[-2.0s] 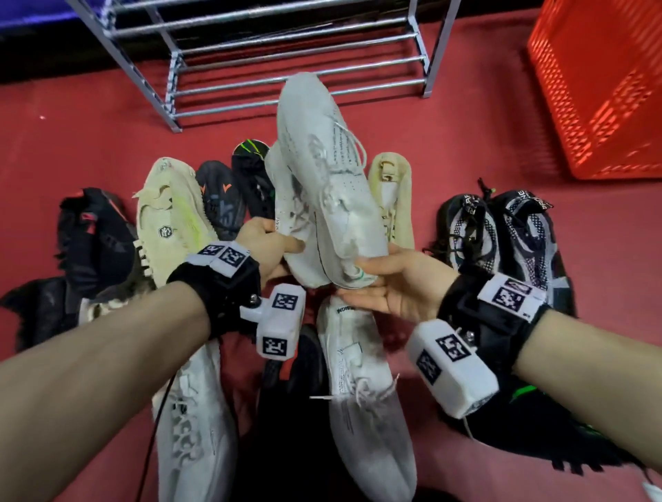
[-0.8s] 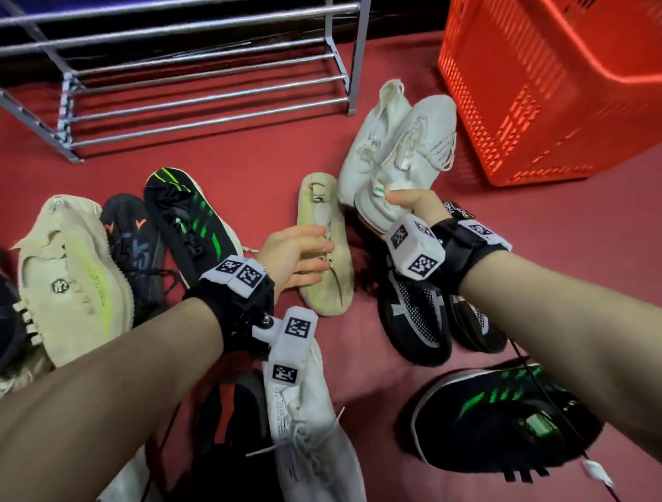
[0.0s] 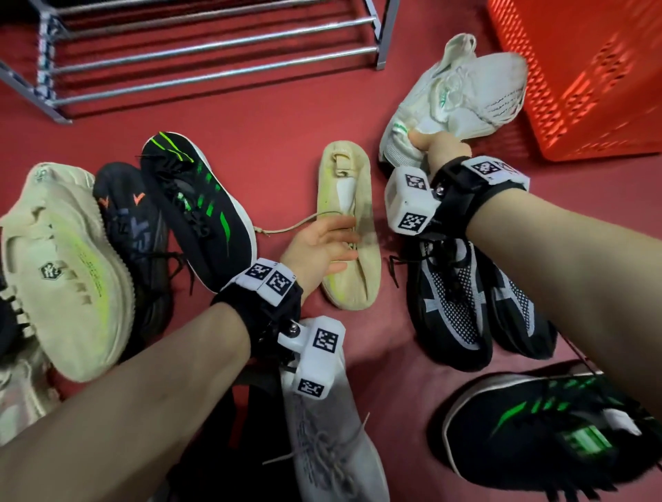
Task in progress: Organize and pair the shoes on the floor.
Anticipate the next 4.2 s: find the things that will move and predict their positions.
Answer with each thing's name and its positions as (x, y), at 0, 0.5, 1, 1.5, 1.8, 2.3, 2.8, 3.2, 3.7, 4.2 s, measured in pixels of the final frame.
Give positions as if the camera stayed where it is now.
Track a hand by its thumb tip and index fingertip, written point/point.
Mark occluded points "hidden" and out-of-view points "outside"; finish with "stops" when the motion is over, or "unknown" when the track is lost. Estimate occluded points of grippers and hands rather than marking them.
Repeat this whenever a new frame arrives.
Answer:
white sneaker with green tag: (460, 106) (458, 127) stops
beige sneaker with round logo: (67, 279) (67, 279) (67, 279) (67, 279) (47, 267) (59, 233) (315, 233) (348, 226) (361, 229) (361, 235)
beige sneaker with loose lace: (348, 223) (348, 223) (348, 223) (348, 223) (348, 223) (348, 223) (348, 223) (348, 223) (348, 223) (303, 237)
black sneaker with green stripes: (199, 210) (199, 210) (199, 210) (199, 210) (199, 210) (199, 210) (199, 210) (218, 217) (198, 216) (203, 215)
left hand: (352, 253)/(357, 224) (344, 268)/(357, 245) (210, 317)/(208, 248) (152, 341)/(168, 268) (132, 345)/(102, 255) (118, 321)/(140, 232) (321, 352)/(345, 291) (292, 304)/(300, 275) (270, 289)/(286, 279) (308, 265)/(303, 268)
right hand: (408, 132)/(412, 144) (361, 207)/(369, 207) (263, 265)/(260, 244) (242, 273)/(247, 275) (263, 290)/(258, 285) (245, 264)/(262, 280) (335, 245)/(325, 257) (355, 230)/(366, 227) (380, 237)/(388, 238) (379, 247)/(368, 257)

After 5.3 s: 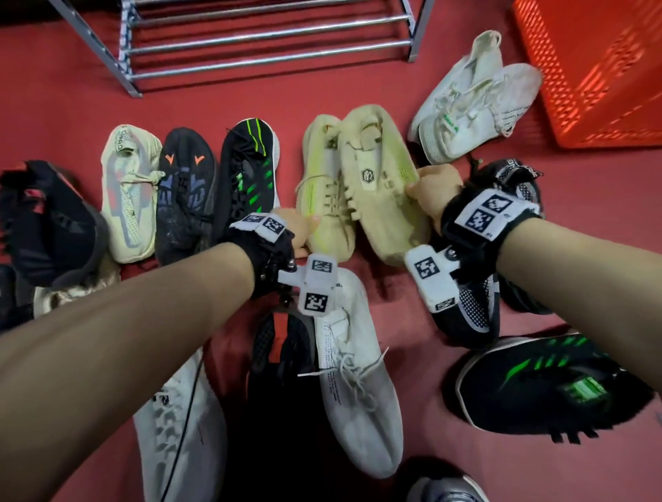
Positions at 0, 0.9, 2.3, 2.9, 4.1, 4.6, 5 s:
beige sneaker with round logo: (381, 183) (378, 187) (373, 170) stops
white lace-up sneaker: (181, 430) (181, 430) (174, 414) (189, 397) (345, 366) (350, 370) (333, 395)
white lace-up sneaker: (357, 373) (357, 373) (356, 371) (346, 392) (412, 359) stops
black sneaker with red heel tab: (281, 391) (281, 391) (281, 391) (281, 391) (278, 403) (262, 413) (213, 415)
left hand: (319, 218)/(313, 222) (301, 266)/(292, 280) (152, 347)/(141, 334) (165, 299)/(171, 293) (285, 334)/(297, 308) (224, 344)/(249, 315) (179, 327)/(203, 307)
right hand: (401, 186)/(398, 178) (386, 204)/(401, 182) (331, 301)/(300, 312) (330, 301)/(294, 311) (319, 265)/(322, 261) (327, 298)/(318, 284) (296, 293)/(285, 293)

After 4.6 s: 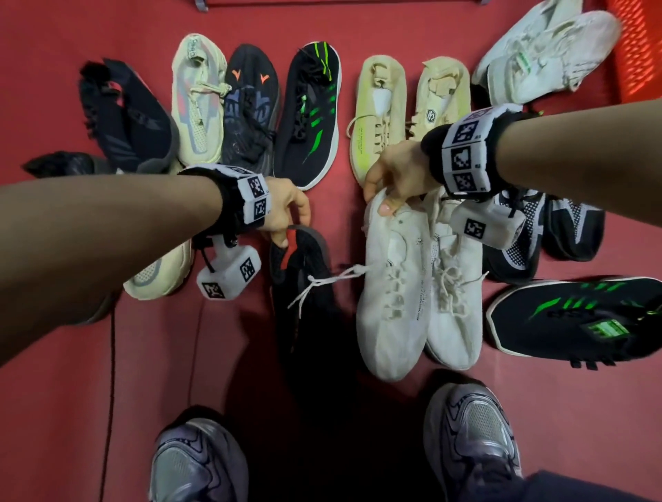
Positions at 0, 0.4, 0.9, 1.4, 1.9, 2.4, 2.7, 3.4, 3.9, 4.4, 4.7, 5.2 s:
white lace-up sneaker: (393, 285) (374, 306) (372, 311) stops
black sneaker with red heel tab: (308, 314) (265, 310) (264, 310) (264, 310) (264, 310) (265, 317) (266, 319) (263, 315) (254, 307) (245, 306) (249, 303) (254, 325)
black sneaker with red tabs: (127, 116) (127, 116) (127, 116) (127, 116) (127, 116) (127, 116) (127, 116) (127, 116) (127, 116) (121, 117) (147, 137) (267, 189)
left hand: (281, 248)/(303, 229) (241, 229)/(261, 216) (176, 221)/(199, 225) (189, 217)/(212, 220) (223, 251)/(228, 247) (292, 237)/(295, 225) (300, 254)/(301, 240) (253, 263)/(269, 227) (164, 207)/(172, 203) (153, 162)/(170, 177) (179, 197)/(184, 195) (246, 276)/(249, 273)
right hand: (381, 217)/(372, 205) (352, 211)/(339, 212) (286, 215)/(284, 217) (285, 212)/(282, 217) (312, 211)/(305, 220) (453, 205)/(445, 210) (483, 181)/(483, 194) (359, 177)/(358, 185) (249, 220)/(259, 227) (224, 249)/(256, 250) (246, 238)/(273, 248) (271, 156)/(282, 172)

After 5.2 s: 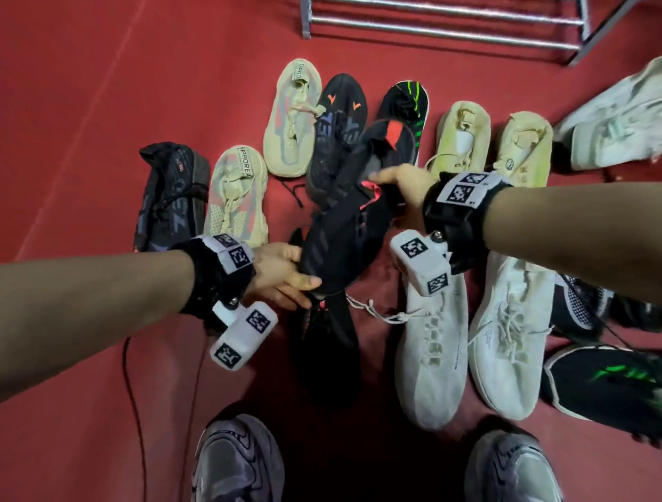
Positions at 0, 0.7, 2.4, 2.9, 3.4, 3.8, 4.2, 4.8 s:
black sneaker with red heel tab: (326, 331) (326, 331) (319, 314) (309, 299) (301, 286) stops
black sneaker with red tabs: (354, 207) (367, 229) (371, 248) (369, 273) (365, 285) stops
cream sneaker with pink and grey stripes: (237, 202) (237, 202) (237, 202) (237, 202) (237, 202) (211, 200) (207, 196) (228, 113)
left hand: (322, 285)/(325, 282) (353, 243)/(340, 250) (293, 246)/(278, 244) unknown
right hand: (365, 178)/(373, 194) (408, 207)/(412, 213) (394, 283)/(385, 281) (385, 296)/(395, 288) (377, 284)/(395, 292) (316, 205)/(324, 215) (245, 187)/(262, 198) (248, 134)/(249, 133)

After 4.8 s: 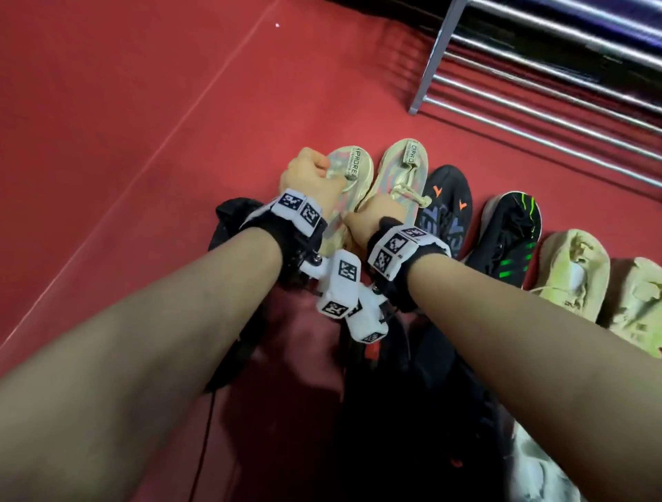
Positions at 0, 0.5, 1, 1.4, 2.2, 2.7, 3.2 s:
cream sneaker with pink and grey stripes: (339, 197) (350, 211) (347, 190) (359, 197) stops
dark lettered sneaker with orange marks: (236, 269) (236, 269) (236, 269) (235, 280) (426, 227) (501, 234) (467, 243)
left hand: (338, 175)/(331, 164) (324, 281)/(330, 216) (321, 231)/(308, 184) (271, 266)/(211, 225) (436, 204)/(368, 157) (403, 258)/(401, 269) (394, 266)/(410, 263)
right hand: (344, 213)/(350, 217) (360, 252)/(368, 235) (342, 242)/(351, 247) (319, 269)/(321, 272) (416, 254)/(404, 250) (495, 239)/(497, 240) (465, 249)/(473, 250)

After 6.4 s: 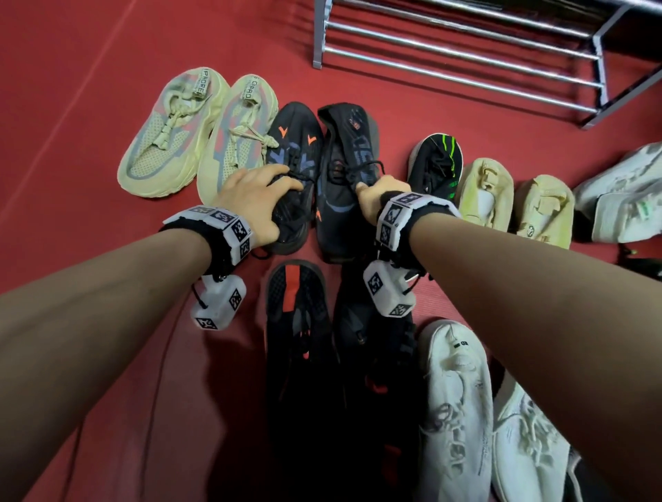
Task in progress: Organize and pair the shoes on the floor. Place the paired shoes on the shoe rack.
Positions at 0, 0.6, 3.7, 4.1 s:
black sneaker with green stripes and tag: (629, 472) (629, 472) hidden (447, 160)
dark lettered sneaker with orange marks: (348, 181) (355, 161) stops
dark lettered sneaker with orange marks: (291, 174) (295, 155) stops
left hand: (266, 226)/(297, 184) (425, 230)/(440, 233) (419, 221)/(406, 225) (406, 215)/(403, 216)
right hand: (364, 182)/(377, 195) (475, 227)/(472, 234) unknown

